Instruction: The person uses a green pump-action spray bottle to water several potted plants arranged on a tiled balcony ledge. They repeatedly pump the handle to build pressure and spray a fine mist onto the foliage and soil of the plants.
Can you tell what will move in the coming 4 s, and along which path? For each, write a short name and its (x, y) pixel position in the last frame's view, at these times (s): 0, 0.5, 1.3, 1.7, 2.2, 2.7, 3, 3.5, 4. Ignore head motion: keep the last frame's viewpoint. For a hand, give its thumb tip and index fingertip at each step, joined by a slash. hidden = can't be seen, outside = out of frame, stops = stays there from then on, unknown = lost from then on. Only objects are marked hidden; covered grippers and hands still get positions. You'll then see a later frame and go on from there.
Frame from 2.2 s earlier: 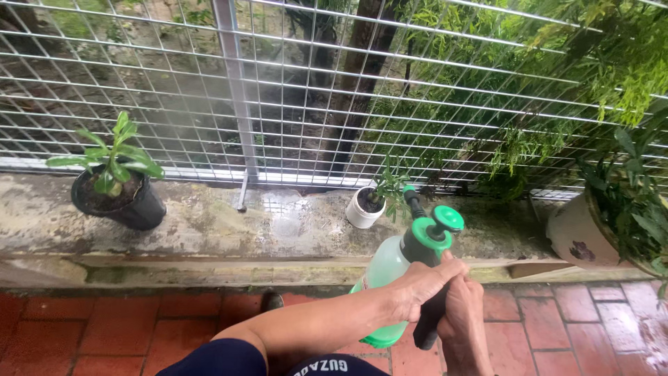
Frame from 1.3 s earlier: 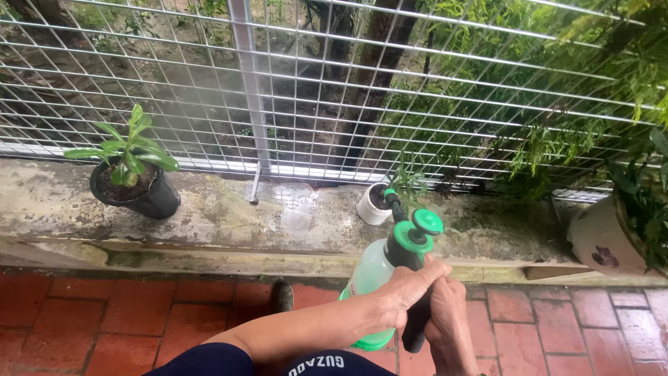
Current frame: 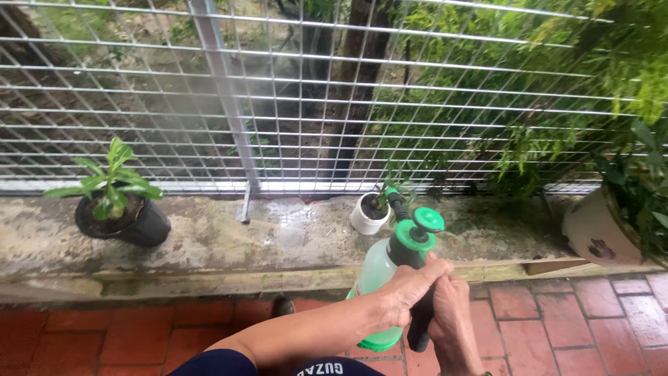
green pump spray bottle: (390, 269) (366, 276) (410, 265) (387, 275) (366, 280) (400, 264) (401, 262) (371, 282) (396, 277)
left hand: (448, 265)/(445, 286) (420, 267)/(422, 286) (461, 270)/(460, 293) (430, 273)/(431, 296) (417, 269)/(421, 288) (462, 261)/(453, 281) (464, 258)/(458, 278) (431, 272)/(427, 294) (454, 275)/(453, 296)
right hand: (435, 257)/(424, 265) (407, 259)/(396, 269) (451, 260)/(435, 273) (422, 265)/(408, 282) (407, 261)/(393, 273) (453, 250)/(437, 259) (456, 249)/(442, 255) (422, 265)/(410, 274) (445, 266)/(430, 275)

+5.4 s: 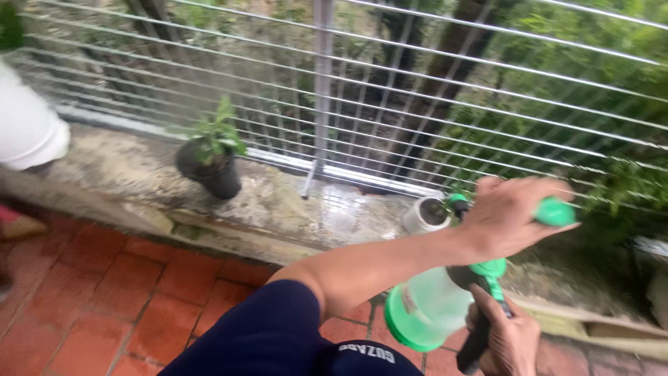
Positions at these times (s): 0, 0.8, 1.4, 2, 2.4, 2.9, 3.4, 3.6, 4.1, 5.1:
green pump spray bottle: (449, 287) (467, 281) (466, 273) (467, 281) (469, 292) (476, 275) (470, 275) (468, 269) (461, 267) (442, 294)
left hand: (574, 231)/(566, 204) (572, 238)/(561, 226) (631, 223)/(624, 181) (579, 230)/(569, 208) (541, 254)/(525, 205) (535, 271)/(541, 306) (548, 285)/(541, 320) (543, 278)/(539, 315) (534, 274)/(532, 310) (512, 297)/(513, 330)
right hand: (478, 293)/(477, 297) (510, 268)/(506, 273) (497, 284)/(497, 291) (497, 272)/(495, 276) (507, 280)/(499, 282) (545, 285)/(518, 295) (543, 287)/(515, 305) (540, 282)/(513, 299) (530, 280)/(509, 293) (506, 299)/(488, 314)

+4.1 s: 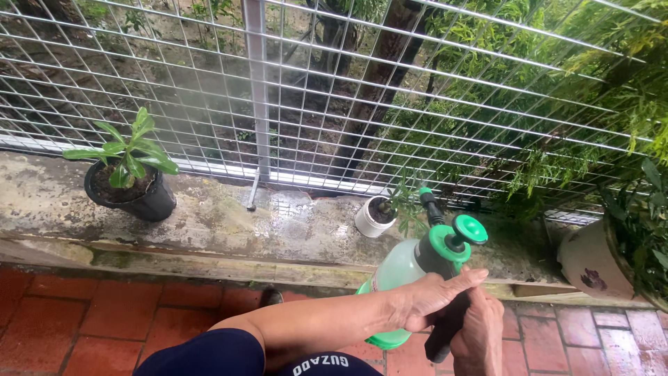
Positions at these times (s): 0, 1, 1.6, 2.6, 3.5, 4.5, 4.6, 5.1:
green pump spray bottle: (413, 269) (399, 300) (431, 282) (396, 298) (433, 279) (399, 279) (402, 272) (430, 271)
left hand: (478, 272)/(477, 302) (461, 296)/(464, 322) (501, 285)/(497, 310) (458, 292)/(466, 312) (503, 276)/(514, 302) (463, 269)/(473, 288) (468, 264)/(479, 284) (504, 272)/(513, 299)
right hand: (473, 274)/(457, 288) (455, 294)/(441, 310) (492, 283)/(475, 292) (451, 294)/(437, 306) (494, 274)/(477, 284) (457, 269)/(442, 279) (461, 264)/(446, 274) (493, 273)/(477, 275)

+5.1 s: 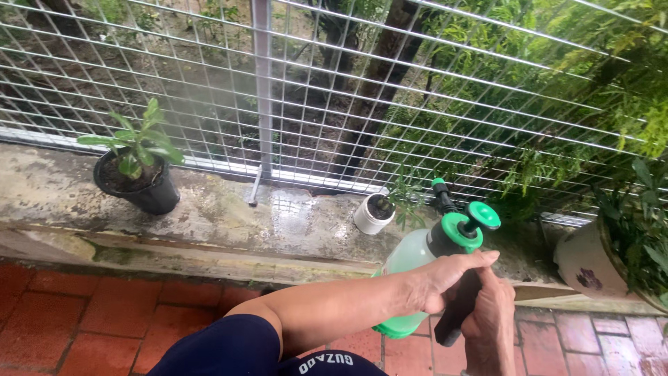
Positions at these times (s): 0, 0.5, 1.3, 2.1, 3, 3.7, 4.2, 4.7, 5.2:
green pump spray bottle: (424, 258) (409, 282) (402, 250) (407, 278) (413, 265) (383, 270) (416, 246) (398, 264) (383, 276)
left hand: (493, 255)/(503, 283) (474, 277)/(481, 303) (465, 241)/(476, 265) (470, 272)/(475, 296) (478, 260)/(489, 286) (441, 259)/(446, 276) (474, 241)/(481, 265) (456, 255)/(460, 278) (439, 263)/(443, 284)
right hand: (484, 258)/(469, 262) (467, 281)/(452, 288) (459, 244)/(444, 250) (465, 279)/(451, 290) (471, 267)/(457, 273) (434, 267)/(421, 279) (467, 250)/(454, 261) (449, 263)/(435, 276) (431, 271)/(419, 283)

